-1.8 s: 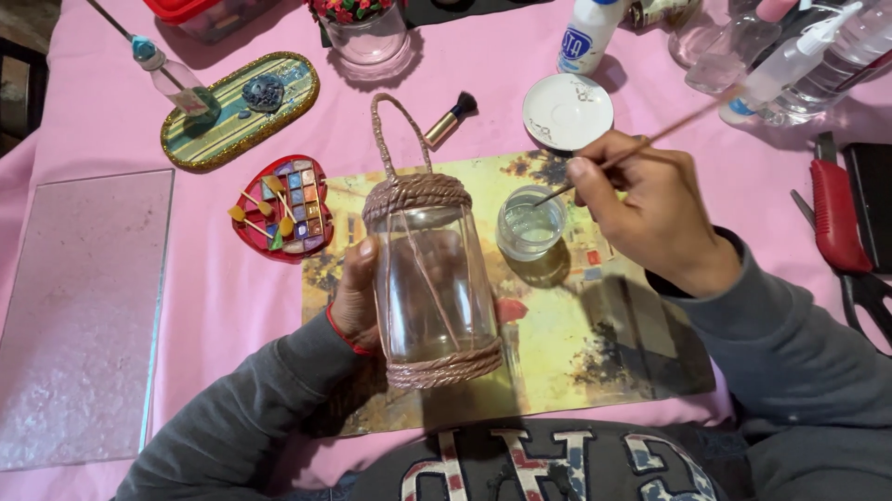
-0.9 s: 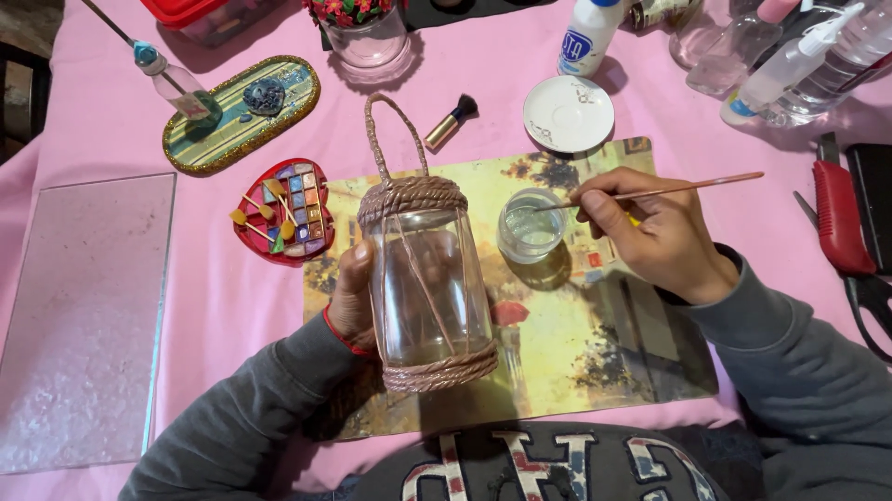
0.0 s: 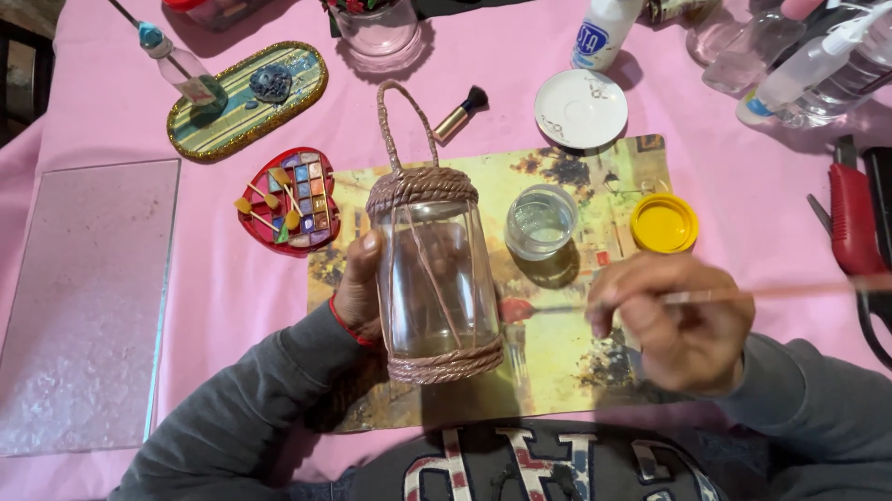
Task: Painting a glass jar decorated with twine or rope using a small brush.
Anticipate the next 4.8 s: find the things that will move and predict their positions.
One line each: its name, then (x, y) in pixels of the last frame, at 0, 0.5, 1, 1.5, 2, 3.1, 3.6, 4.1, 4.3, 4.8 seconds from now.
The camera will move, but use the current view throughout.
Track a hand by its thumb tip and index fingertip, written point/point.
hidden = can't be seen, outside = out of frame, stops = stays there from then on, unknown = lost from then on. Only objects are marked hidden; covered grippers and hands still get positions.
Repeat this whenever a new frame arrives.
glass jar with rope trim and handle: (435, 277) (438, 280) (439, 283) (442, 287) (444, 289) (446, 292) (439, 289) stops
thin orange-handled paintbrush: (711, 295) (658, 316) (663, 312) (665, 296) (666, 288) (660, 246) (650, 195) (637, 186) (632, 180) (652, 183)
left hand: (382, 238)/(471, 213) (374, 241)/(449, 229) (384, 240)/(480, 234) (391, 243)/(466, 235) (390, 245)/(479, 234) (389, 249)/(491, 238) (389, 245)/(481, 211) (379, 240)/(465, 223) (385, 246)/(453, 231) (382, 245)/(481, 236)
right hand: (623, 308)/(611, 299) (563, 327)/(555, 328) (566, 324)/(548, 324) (563, 304)/(556, 299) (560, 298)/(556, 292) (566, 251)/(560, 241) (609, 198)/(608, 203) (573, 194)/(579, 204) (580, 194)/(580, 188) (598, 206)/(588, 195)

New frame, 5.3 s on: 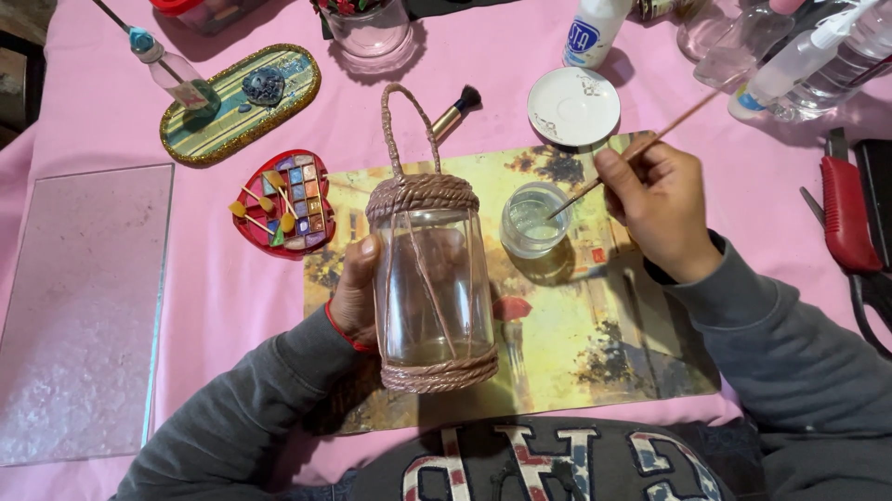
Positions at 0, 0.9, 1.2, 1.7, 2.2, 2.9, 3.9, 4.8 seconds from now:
glass jar with rope trim and handle: (431, 284) (437, 292) (440, 295) (437, 295) (437, 295) (434, 292) (433, 280) (423, 257)
thin orange-handled paintbrush: (637, 153) (656, 232) (645, 231) (650, 248) (644, 231) (640, 265) (640, 282) (694, 221)
left hand: (374, 245)/(468, 227) (380, 249)/(480, 230) (380, 247)/(481, 223) (379, 245)/(475, 220) (376, 250)/(474, 230) (380, 253)/(468, 214) (379, 240)/(458, 221) (396, 300)/(424, 185)
right hand: (604, 159)/(614, 176) (584, 259)/(588, 248) (571, 252)/(574, 242) (566, 261)/(568, 250) (568, 246)/(568, 234) (561, 285)/(558, 277) (554, 314)/(545, 309) (656, 233)/(651, 232)

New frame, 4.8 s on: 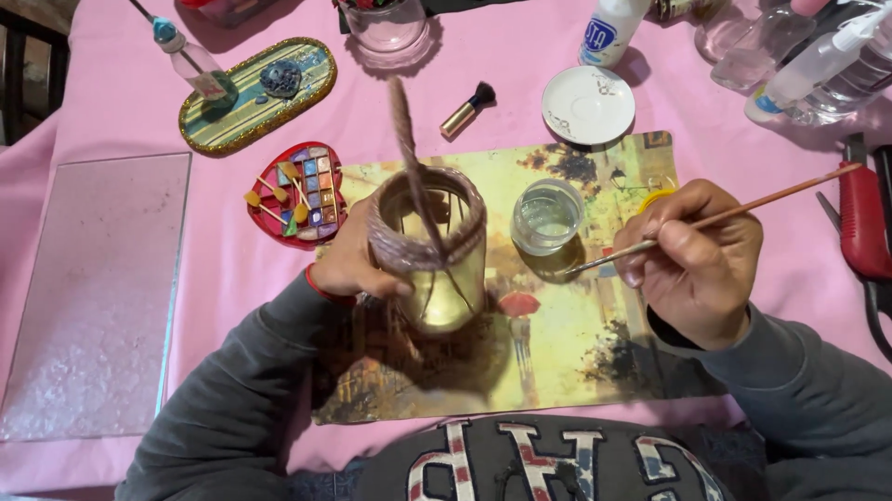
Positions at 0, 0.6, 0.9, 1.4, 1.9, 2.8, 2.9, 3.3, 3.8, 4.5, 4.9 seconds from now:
glass jar with rope trim and handle: (433, 250) (415, 240) (413, 231) (409, 225) (411, 217) (448, 276) stops
thin orange-handled paintbrush: (708, 221) (697, 204) (689, 204) (683, 203) (682, 201) (601, 171) (592, 172) (642, 182) (660, 147) (609, 229) (606, 211)
left hand: (405, 292)/(436, 179) (371, 291)/(430, 164) (368, 289)/(319, 142) (438, 266)/(373, 184) (388, 267)/(412, 162) (402, 256)/(486, 229) (400, 259)/(486, 228) (392, 253)/(484, 234) (401, 244)/(494, 235) (396, 250)/(479, 236) (397, 258)/(474, 238)
right hand: (669, 233)/(664, 231) (663, 217)/(656, 216) (659, 216)/(650, 215) (653, 215)/(644, 217) (651, 215)/(643, 213) (568, 178)/(575, 180) (562, 189)/(571, 188) (581, 184)/(593, 185) (605, 161)/(598, 176) (583, 205)/(575, 201) (590, 203)/(581, 204)

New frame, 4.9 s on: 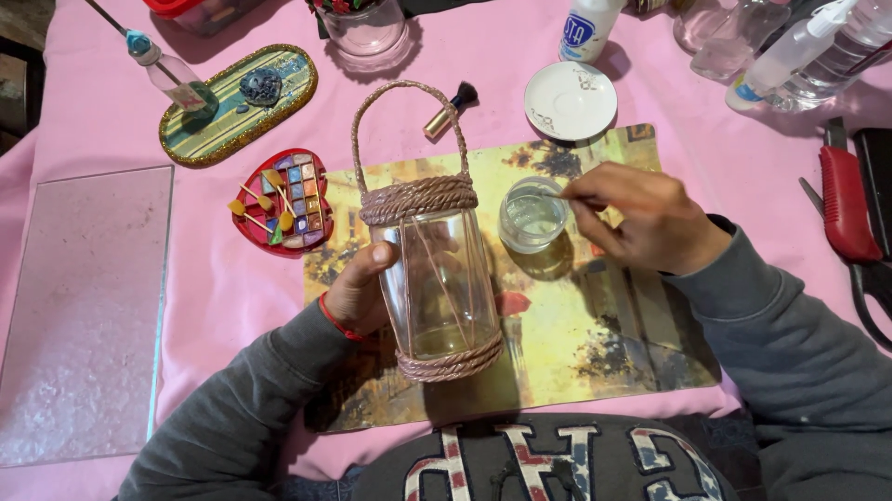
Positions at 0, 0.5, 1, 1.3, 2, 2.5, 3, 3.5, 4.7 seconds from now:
glass jar with rope trim and handle: (435, 278) (439, 277) (455, 307) (462, 310) (462, 310) (459, 306) (454, 304) (457, 298) (451, 285)
thin orange-handled paintbrush: (592, 206) (626, 144) (671, 262) (663, 252) (645, 248) (645, 249) (639, 256) (630, 262) (623, 267)
left hand: (383, 262)/(461, 238) (394, 255)/(463, 236) (420, 285)/(497, 252) (429, 291)/(468, 256) (429, 292)/(471, 262) (423, 282)/(457, 263) (419, 278)/(497, 252) (419, 269)/(457, 249) (407, 253)/(451, 250)
right hand: (576, 199)/(567, 200) (622, 139)/(607, 140) (557, 275)/(553, 254) (549, 263)/(548, 244) (546, 271)/(540, 256) (546, 278)/(541, 261) (533, 273)/(530, 257) (533, 285)/(526, 269) (535, 292)/(521, 275)

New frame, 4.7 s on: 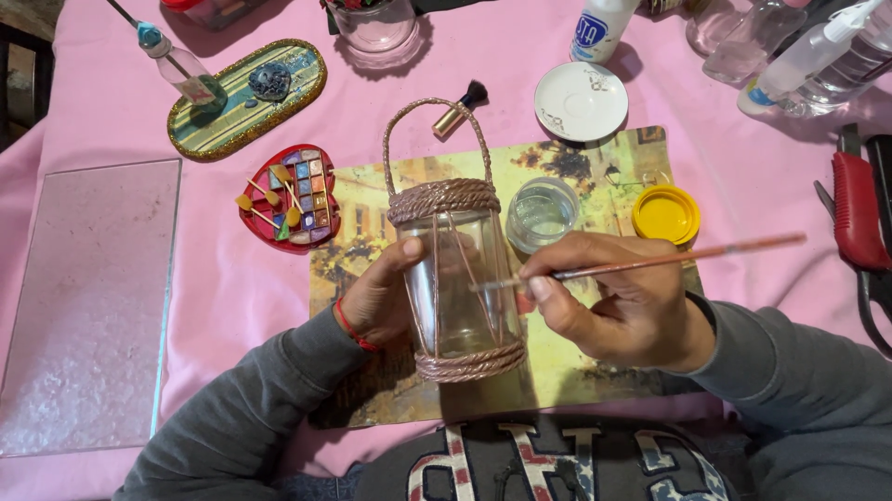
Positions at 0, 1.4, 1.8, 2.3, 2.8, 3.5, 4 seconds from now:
glass jar with rope trim and handle: (457, 281) (449, 270) (451, 272) (459, 285) (468, 298) (472, 302) (459, 287)
thin orange-handled paintbrush: (637, 264) (637, 266) (630, 263) (637, 256) (638, 248) (640, 255) (754, 202)
left hand: (414, 248)/(457, 245) (404, 236)/(455, 235) (406, 238)/(454, 237) (418, 252)/(465, 252) (433, 263)/(510, 257) (437, 268)/(473, 261) (410, 247)/(488, 253)
right hand: (546, 289)/(533, 271) (543, 308)/(533, 296) (543, 307)/(533, 298) (537, 281)/(535, 268) (534, 257)/(535, 243) (534, 260)/(532, 245) (640, 214)/(629, 209)

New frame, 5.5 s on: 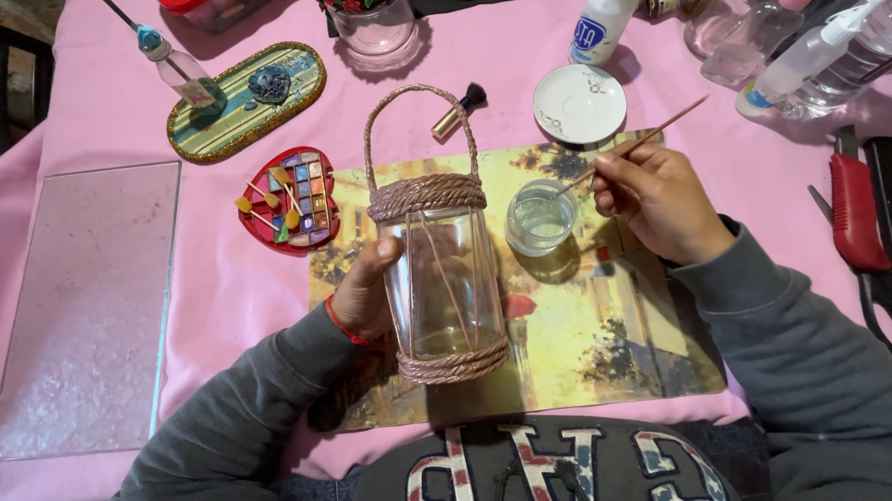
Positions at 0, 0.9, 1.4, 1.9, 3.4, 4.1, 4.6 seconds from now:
thin orange-handled paintbrush: (630, 147) (665, 259) (640, 277) (646, 280) (691, 217) (587, 169) (649, 138)
left hand: (391, 246)/(476, 231) (380, 240)/(455, 234) (387, 244)/(452, 237) (385, 243)/(455, 239) (397, 251)/(495, 247) (387, 245)/(470, 237) (386, 246)/(472, 241)
right hand: (606, 161)/(598, 165) (558, 292)/(553, 287) (536, 312)/(530, 303) (538, 295)/(534, 290) (566, 224)/(563, 216) (556, 196)/(560, 187) (611, 162)/(597, 163)

